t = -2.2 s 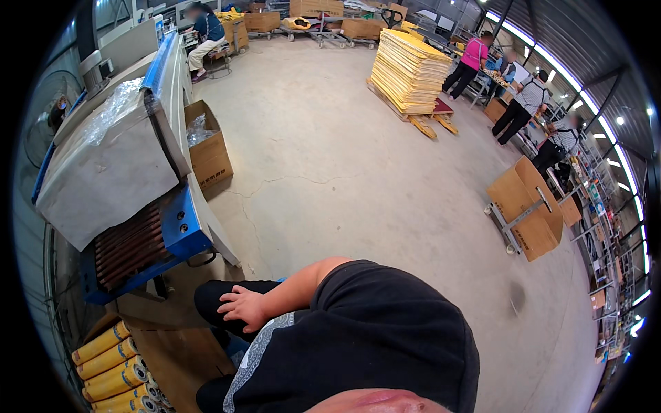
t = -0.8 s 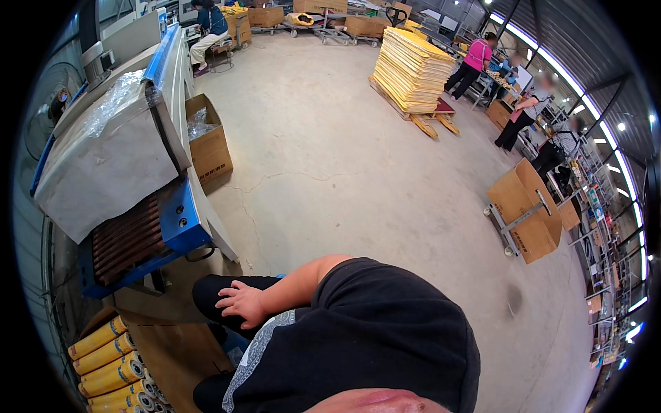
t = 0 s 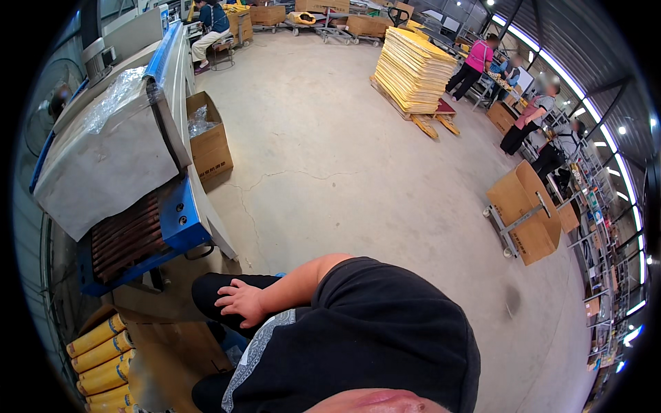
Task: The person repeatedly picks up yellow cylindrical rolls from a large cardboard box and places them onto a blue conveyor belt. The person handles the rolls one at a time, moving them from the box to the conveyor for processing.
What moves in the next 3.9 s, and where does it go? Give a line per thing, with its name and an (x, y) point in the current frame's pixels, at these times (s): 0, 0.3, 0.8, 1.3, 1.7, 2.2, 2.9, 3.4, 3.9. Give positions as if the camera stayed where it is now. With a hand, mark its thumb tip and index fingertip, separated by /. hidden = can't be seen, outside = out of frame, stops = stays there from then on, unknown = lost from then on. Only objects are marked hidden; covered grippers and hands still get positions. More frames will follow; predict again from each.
yellow wrapped roll: hidden hidden hidden (119, 228) (119, 228) (119, 228) (139, 357) (102, 407) (102, 398)
left hand: (122, 412)/outside outside outside outside outside outside (133, 404)/(118, 410) outside outside
right hand: (246, 326)/(225, 315) (244, 323)/(223, 311) (244, 317)/(227, 304) (242, 318)/(225, 305) (240, 322)/(224, 309) (234, 320)/(217, 305) (212, 369)/(193, 359) (126, 383)/(107, 370) (138, 336)/(136, 323)

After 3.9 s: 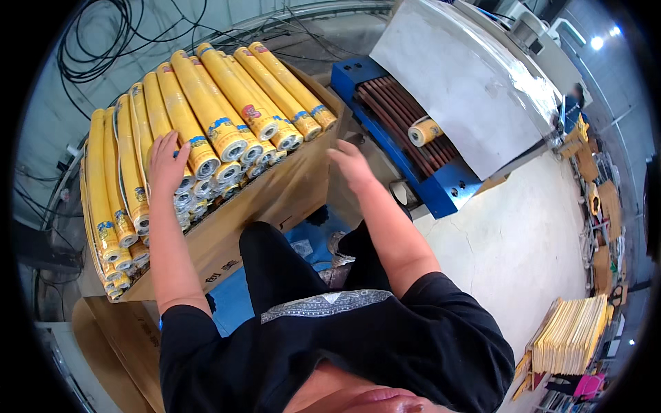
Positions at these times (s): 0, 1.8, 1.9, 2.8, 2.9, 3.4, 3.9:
left hand: (186, 145)/(173, 133) (180, 148)/(168, 136) (182, 145)/(171, 133) (177, 136)/(169, 126) stops
right hand: (331, 148)/(338, 142) (286, 165)/(299, 132) (300, 169)/(313, 140) (385, 213)/(384, 207) (385, 213)/(384, 207) (387, 210)/(385, 207) (388, 208)/(384, 206)

